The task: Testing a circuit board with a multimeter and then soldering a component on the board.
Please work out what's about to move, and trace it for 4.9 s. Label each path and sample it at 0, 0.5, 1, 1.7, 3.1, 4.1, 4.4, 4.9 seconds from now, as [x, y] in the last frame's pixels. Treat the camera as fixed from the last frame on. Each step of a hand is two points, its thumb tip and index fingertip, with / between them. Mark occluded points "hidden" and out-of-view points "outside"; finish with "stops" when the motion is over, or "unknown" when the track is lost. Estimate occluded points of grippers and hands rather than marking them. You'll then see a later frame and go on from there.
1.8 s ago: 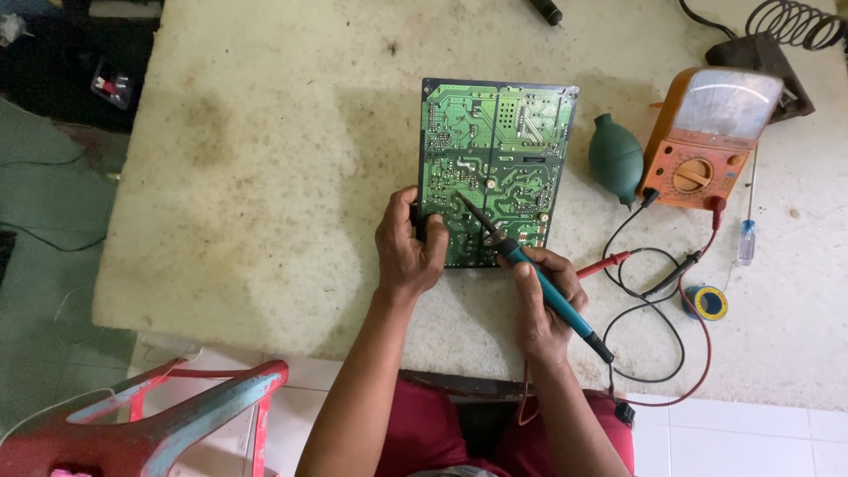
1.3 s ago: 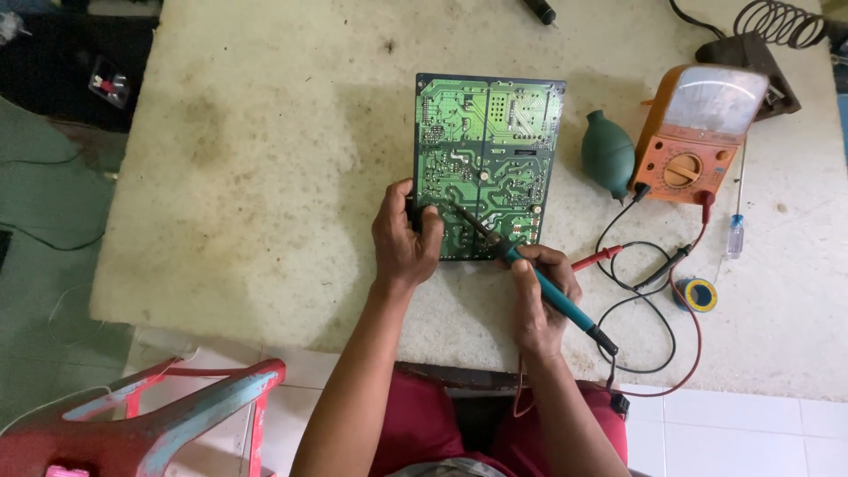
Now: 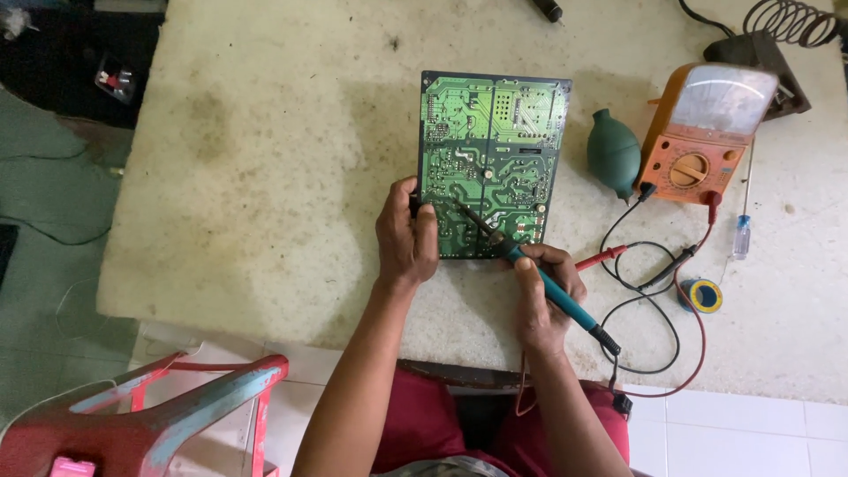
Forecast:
teal soldering iron: [538, 277] [542, 279] [543, 279] [543, 279] [577, 301] [563, 294] [564, 294] [592, 252]
right hand: [523, 259]/[525, 250] [527, 265]/[525, 256] [527, 265]/[523, 257] [527, 263]/[524, 256] [561, 281]/[558, 273] [544, 274]/[540, 266] [543, 273]/[540, 265] [564, 234]/[556, 235]

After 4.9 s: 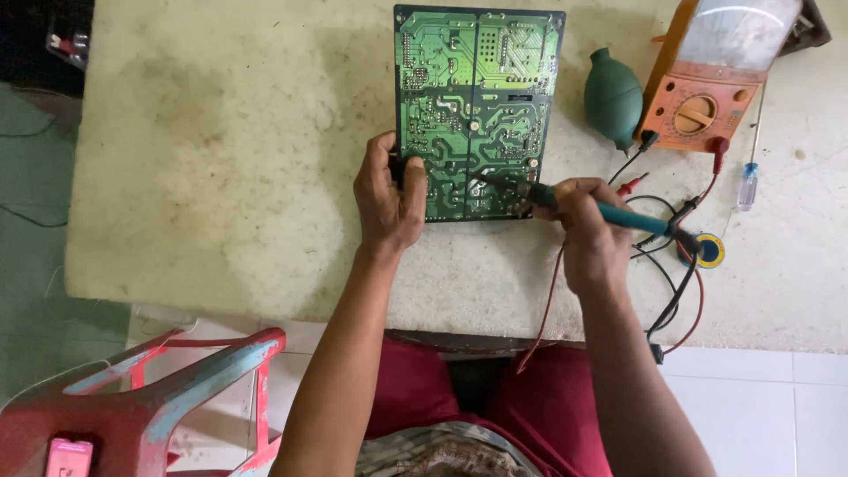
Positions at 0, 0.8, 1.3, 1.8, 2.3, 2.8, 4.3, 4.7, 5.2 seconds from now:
green circuit board: [473, 117] [458, 156] [471, 128] stops
teal soldering iron: [588, 208] outside outside [597, 322] [596, 310] [577, 259] [581, 194] stops
blue and yellow solder spool: [705, 250] [705, 250] [793, 249] [485, 338] [476, 311] [386, 249] [387, 206] stops
left hand: [416, 163]/[414, 148] [423, 179]/[398, 165] [502, 269]/[506, 245] [518, 340]/[513, 340] [515, 304]/[514, 306] [420, 237]/[422, 232] [414, 185]/[399, 185] stops
right hand: [558, 190]/[549, 192] [795, 227]/outside [749, 247]/outside [547, 322]/[578, 320] [539, 319]/[574, 309] [527, 273]/[557, 241] [568, 178]/[553, 181] stops

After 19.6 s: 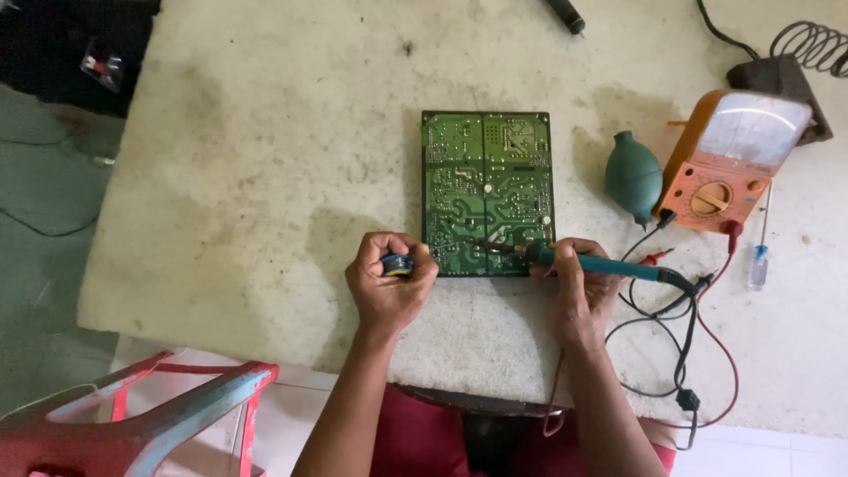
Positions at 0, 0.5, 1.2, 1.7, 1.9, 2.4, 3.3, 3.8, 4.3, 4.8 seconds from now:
teal soldering iron: [579, 261] [575, 255] [573, 254] [574, 256] [574, 256] [568, 256] [568, 256] [569, 256] [566, 259] [562, 266]
right hand: [563, 243]/[551, 247] [564, 241]/[552, 240] [562, 241]/[551, 239] [563, 242]/[551, 239] [561, 242]/[549, 235] [553, 243]/[543, 235] [552, 244]/[542, 238] [551, 247]/[540, 240] [548, 248]/[541, 239] [539, 251]/[535, 240]

